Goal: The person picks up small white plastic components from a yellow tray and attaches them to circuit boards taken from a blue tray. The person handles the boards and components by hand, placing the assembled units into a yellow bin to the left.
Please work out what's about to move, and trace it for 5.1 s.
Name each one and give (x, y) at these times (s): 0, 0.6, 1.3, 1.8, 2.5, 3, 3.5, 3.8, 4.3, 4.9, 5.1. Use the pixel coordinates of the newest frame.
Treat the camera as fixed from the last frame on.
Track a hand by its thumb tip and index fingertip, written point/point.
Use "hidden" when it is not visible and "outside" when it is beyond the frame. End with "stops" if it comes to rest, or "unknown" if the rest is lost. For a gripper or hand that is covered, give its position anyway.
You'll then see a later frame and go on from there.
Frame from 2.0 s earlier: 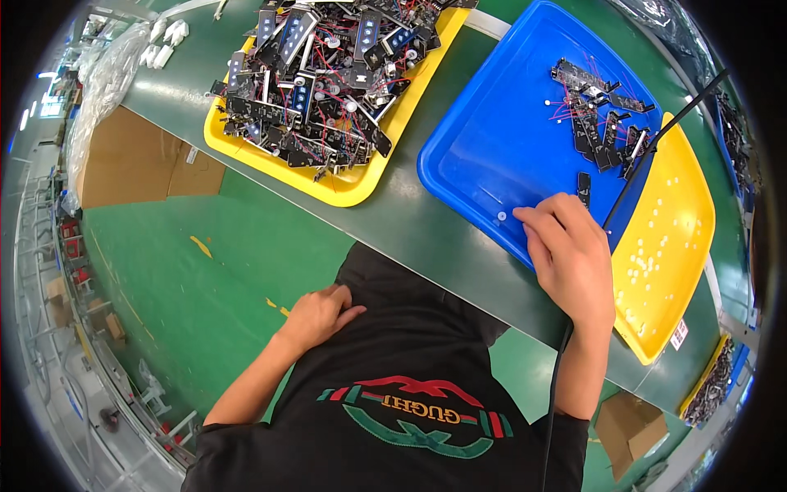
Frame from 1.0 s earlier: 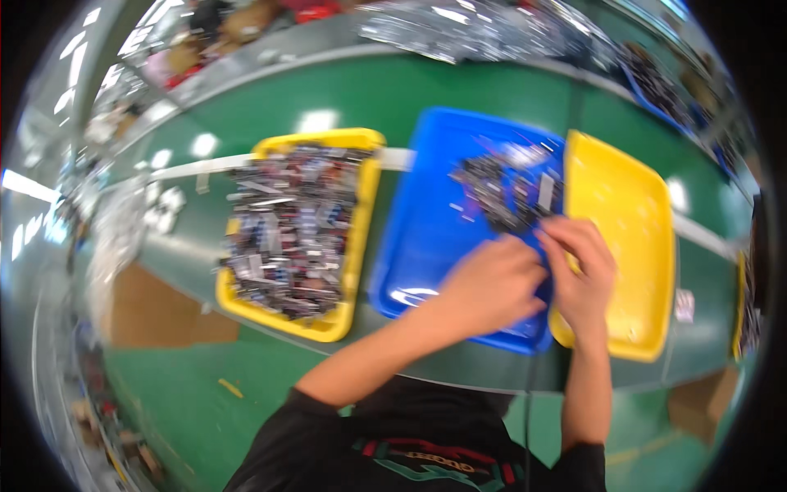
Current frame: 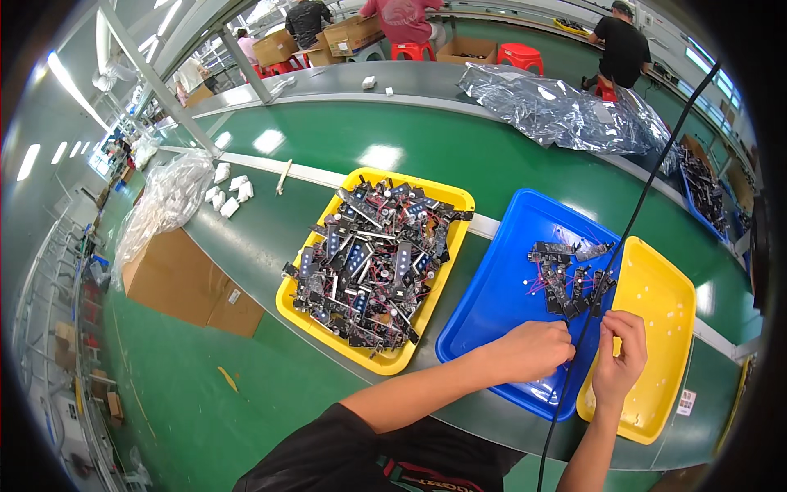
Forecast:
black circuit board with red wires: hidden (555, 322) (549, 332) (546, 334) (342, 258) hidden hidden hidden hidden hidden hidden
small white plastic cap: hidden (592, 319) (578, 330) (575, 330) (335, 215) hidden hidden hidden hidden hidden hidden
left hand: (556, 370)/(561, 359) (558, 310)/(562, 301) (567, 334)/(571, 324) (567, 332)/(570, 324) (340, 220)/(344, 210) (404, 144)/(403, 137) (420, 174)/(416, 168) (419, 193)/(429, 176) (443, 199)/(454, 183) (536, 327)/(557, 304) (557, 330)/(577, 306)
right hand: (607, 328)/(609, 322) (590, 327)/(595, 311) (582, 340)/(584, 327) (579, 341)/(579, 327) (511, 386)/(494, 369) (512, 383)/(507, 374) (507, 378)/(514, 371) (505, 378)/(512, 371) (512, 374)/(516, 370) (573, 341)/(582, 340) (581, 337)/(590, 337)

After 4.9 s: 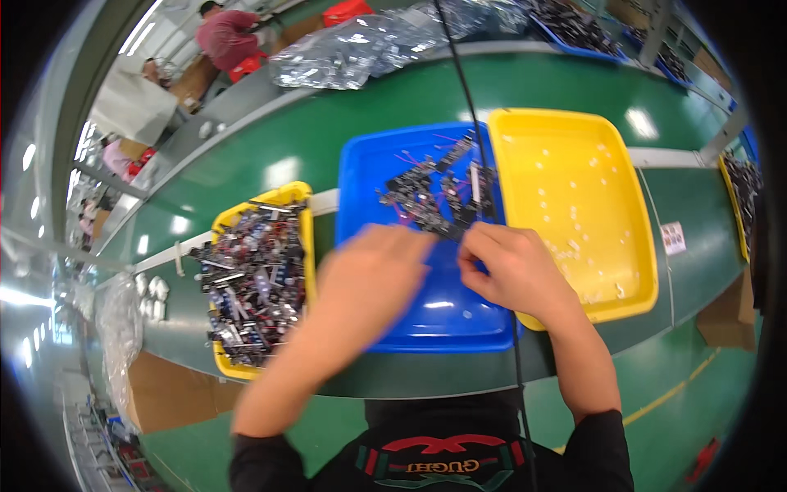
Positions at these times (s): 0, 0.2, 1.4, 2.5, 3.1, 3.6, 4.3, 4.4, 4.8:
black circuit board with red wires: (453, 198) (453, 198) (469, 259) (424, 295) (414, 318) (422, 327) (412, 323) (413, 321) (423, 305)
small white plastic cap: hidden hidden hidden (462, 242) (449, 258) (446, 278) (439, 284) (440, 280) (432, 257)
left hand: (417, 273)/(426, 237) (453, 259)/(459, 223) (452, 289)/(449, 230) (433, 267)/(445, 252) (439, 282)/(446, 279) (444, 294)/(447, 288) (438, 289)/(439, 286) (438, 285)/(441, 284) (429, 264)/(431, 246)
right hand: (472, 263)/(479, 258) (477, 255)/(484, 251) (505, 213)/(500, 194) (466, 254)/(465, 234) (455, 262)/(451, 256) (455, 281)/(447, 271) (447, 299)/(442, 279) (448, 296)/(442, 275) (447, 286)/(439, 258)

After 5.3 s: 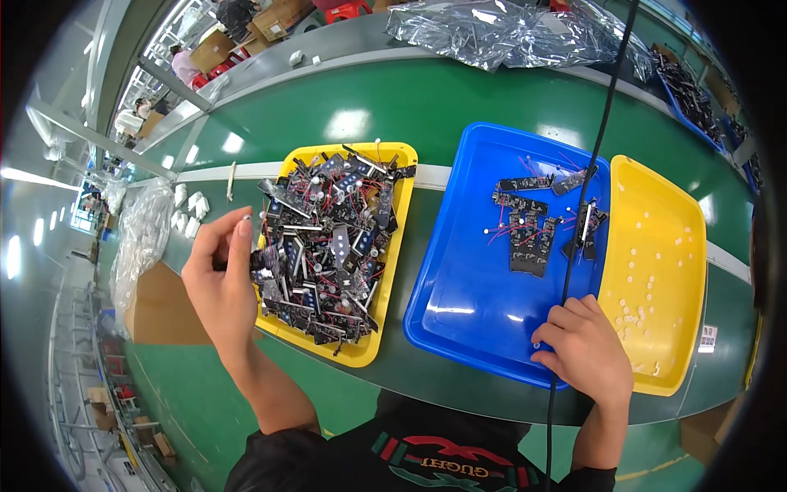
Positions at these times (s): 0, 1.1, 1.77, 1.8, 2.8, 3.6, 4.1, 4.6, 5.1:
black circuit board with red wires: (519, 242) (519, 242) (519, 242) (519, 242) (508, 324) (509, 333) (527, 342) (536, 338) (546, 332)
black circuit board with red wires: (531, 244) (531, 244) (531, 244) (531, 244) hidden hidden (540, 342) hidden hidden
left hand: (249, 223)/(249, 215) (514, 263)/(513, 227) (479, 303)/(477, 264) (473, 299)/(471, 263) (521, 304)/(515, 276) (534, 313)/(534, 285) (531, 316)/(539, 289) (531, 308)/(539, 287) (538, 293)/(546, 279)
right hand: (542, 357)/(547, 343) (580, 275)/(588, 261) (576, 277)/(579, 266) (573, 278)/(577, 267) (541, 308)/(543, 298) (534, 319)/(534, 306) (541, 312)/(548, 300) (542, 313)/(549, 299) (550, 309)/(562, 299)

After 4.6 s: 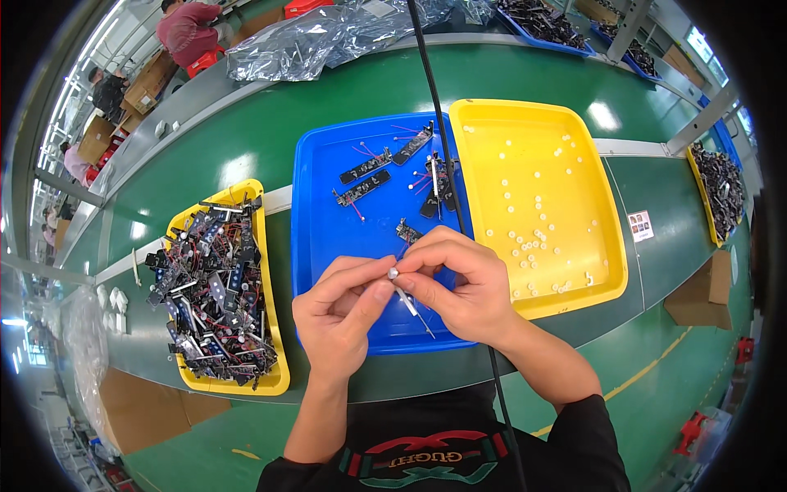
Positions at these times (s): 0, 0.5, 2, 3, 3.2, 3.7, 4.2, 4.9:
black circuit board with red wires: (412, 307) (418, 298) (383, 277) (358, 256) stops
black circuit board with red wires: hidden hidden (389, 269) (365, 244) stops
left hand: (387, 282)/(385, 260) (385, 267)/(392, 250) (370, 255)/(368, 246) (386, 440)/(388, 428) (354, 430)/(351, 418) (365, 434)/(368, 423) (355, 403)/(347, 398) (374, 456)/(345, 439)
right hand: (403, 283)/(401, 268) (407, 276)/(413, 262) (425, 255)/(417, 236) (532, 190)/(524, 172) (539, 207)/(546, 172) (518, 225)/(532, 179) (500, 247)/(505, 197) (527, 219)/(512, 184)

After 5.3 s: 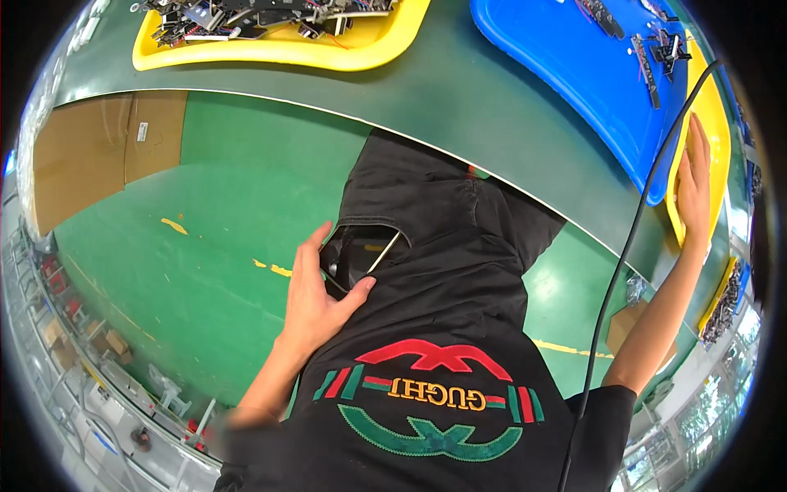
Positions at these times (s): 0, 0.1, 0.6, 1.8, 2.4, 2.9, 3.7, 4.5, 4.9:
black smartphone: (358, 256) (356, 257) (349, 280) hidden hidden hidden hidden hidden hidden
left hand: (368, 283)/(330, 227) (365, 286)/(319, 226) (348, 329)/(306, 259) (375, 185)/(400, 162) (595, 149)/(628, 150) (575, 72)/(603, 17) (614, 32)/outside (595, 105)/(607, 70) (617, 97)/(613, 85)
right hand: (683, 147)/(688, 115) (683, 147)/(689, 115) (686, 148)/(694, 118) (660, 168)/(696, 145) (679, 125)/(692, 104) (672, 63)/(677, 49) (684, 113)/(699, 118) (664, 141)/(677, 104) (658, 150)/(663, 144)

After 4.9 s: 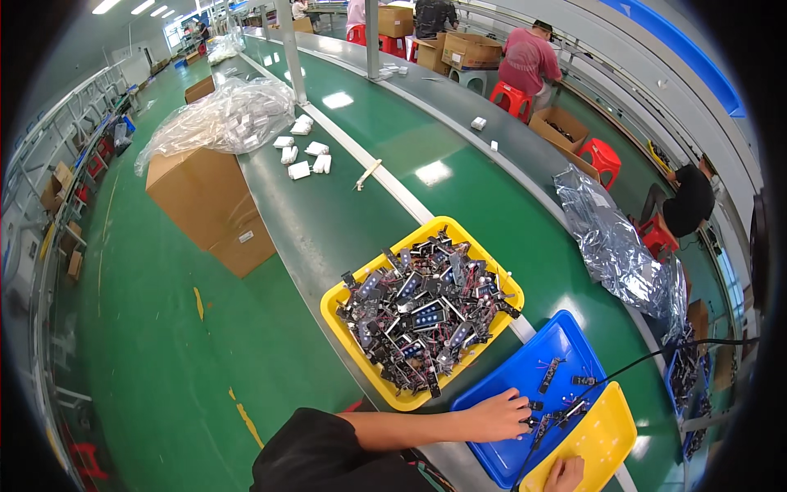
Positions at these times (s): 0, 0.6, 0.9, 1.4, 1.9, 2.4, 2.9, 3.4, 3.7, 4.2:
black circuit board with red wires: hidden (538, 410) (540, 412) (543, 414) (541, 419) (533, 410) (553, 435) (552, 435) (550, 433) (559, 435)
black circuit board with red wires: hidden (535, 420) (537, 421) (551, 435) stops
left hand: (516, 436)/(519, 429) (508, 435)/(530, 411) (507, 431)/(526, 407) (499, 429)/(523, 406) (498, 425)/(519, 408) (499, 427)/(514, 419) (534, 412)/(536, 409) (545, 418)/(550, 406) (539, 419)/(548, 403) (540, 434)/(551, 414)
right hand: (554, 460)/(563, 457) (549, 463)/(554, 471) (559, 456)/(556, 470) (600, 455)/(591, 466) (597, 466)/(588, 472) (584, 467)/(588, 461) (584, 471)/(585, 459) (577, 469)/(578, 452) (575, 479)/(582, 467) (565, 480)/(568, 472)

